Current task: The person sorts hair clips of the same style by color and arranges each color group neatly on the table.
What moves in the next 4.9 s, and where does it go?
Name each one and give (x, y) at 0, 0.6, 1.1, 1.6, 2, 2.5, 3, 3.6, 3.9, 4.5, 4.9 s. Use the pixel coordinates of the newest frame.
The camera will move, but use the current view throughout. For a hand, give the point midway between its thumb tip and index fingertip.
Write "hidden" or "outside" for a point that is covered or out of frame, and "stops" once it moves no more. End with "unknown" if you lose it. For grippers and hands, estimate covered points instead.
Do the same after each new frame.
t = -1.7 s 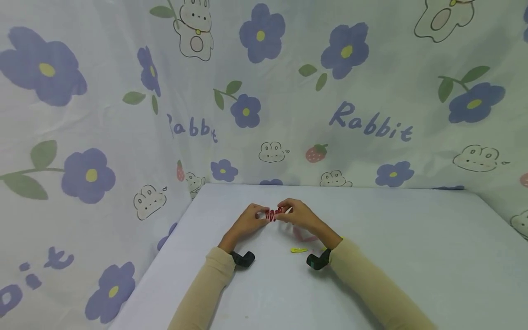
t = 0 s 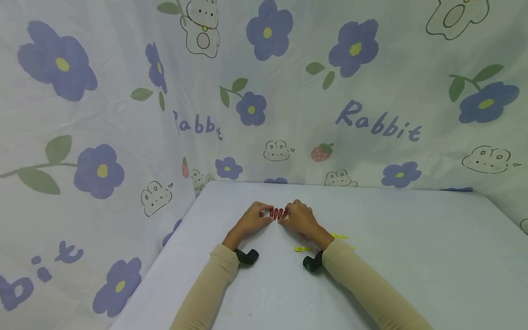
left hand: (268, 215) (268, 215) (268, 215) (268, 215) (268, 215) (268, 215) (268, 215) (268, 214) (268, 214) (265, 203) (279, 211)
right hand: (278, 218) (278, 218) (278, 217) (279, 217) (281, 211) (301, 208) (323, 218) (332, 226) (335, 228) (335, 226) (326, 227)

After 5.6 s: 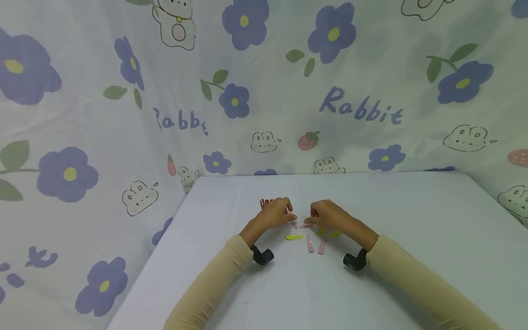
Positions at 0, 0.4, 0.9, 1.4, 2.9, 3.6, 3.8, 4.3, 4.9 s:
pink hair clip: (294, 223) (294, 223) (293, 220) (281, 213) (259, 211) (260, 217) stops
pink hair clip: (306, 225) (306, 226) (305, 224) (305, 209) (271, 210) (271, 218) (271, 218) (271, 217) (265, 217)
left hand: (289, 217) (289, 222) (290, 221) (282, 206) (256, 213) (259, 220) stops
right hand: (305, 224) (305, 227) (303, 227) (301, 210) (264, 213) (263, 225) (264, 224) (265, 223) (262, 221)

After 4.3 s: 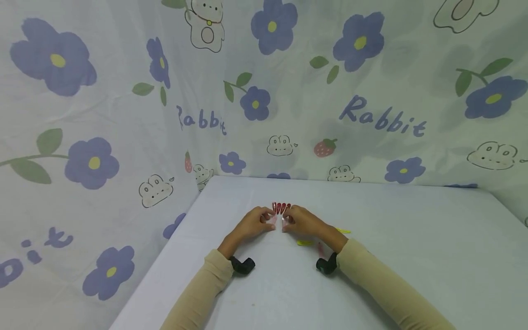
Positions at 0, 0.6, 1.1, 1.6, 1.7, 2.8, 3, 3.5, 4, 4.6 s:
right hand: (278, 227) (274, 224) (273, 222) (273, 223) (273, 222) (273, 222) (273, 222) (274, 222) (276, 217) (318, 216)

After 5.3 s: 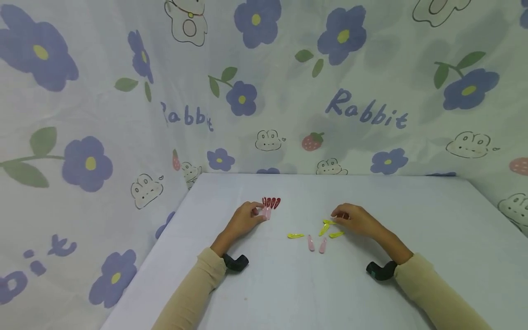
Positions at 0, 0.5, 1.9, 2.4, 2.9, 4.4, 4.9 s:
yellow hair clip: (329, 222) (329, 223) (339, 203) (338, 201) (323, 197) (278, 210) (291, 208)
right hand: (331, 221) (330, 225) (335, 205) (331, 205) (316, 200) (271, 212) (286, 211)

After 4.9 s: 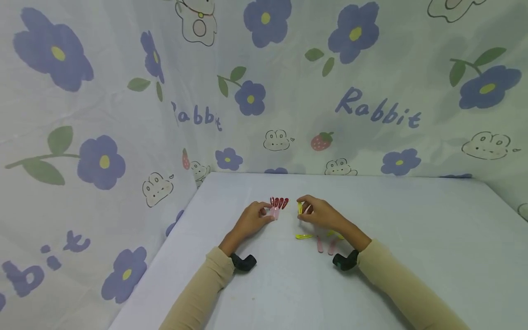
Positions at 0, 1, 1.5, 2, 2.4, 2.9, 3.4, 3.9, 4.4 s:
yellow hair clip: (299, 208) (342, 220) stops
pink hair clip: (319, 245) (319, 245) (319, 245) (319, 243) (318, 244) (322, 244) (319, 239) (316, 218) (313, 209)
right hand: (294, 212) (337, 222) (317, 233) (311, 248) (314, 252) (319, 252) (316, 244) (313, 226) (307, 214)

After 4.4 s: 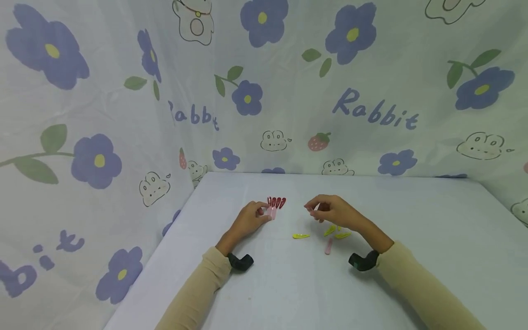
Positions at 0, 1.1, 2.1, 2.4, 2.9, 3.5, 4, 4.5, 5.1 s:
pink hair clip: (310, 209) (290, 209) (281, 212) (281, 212) (279, 213) stops
right hand: (304, 215) (283, 211) (274, 215) stops

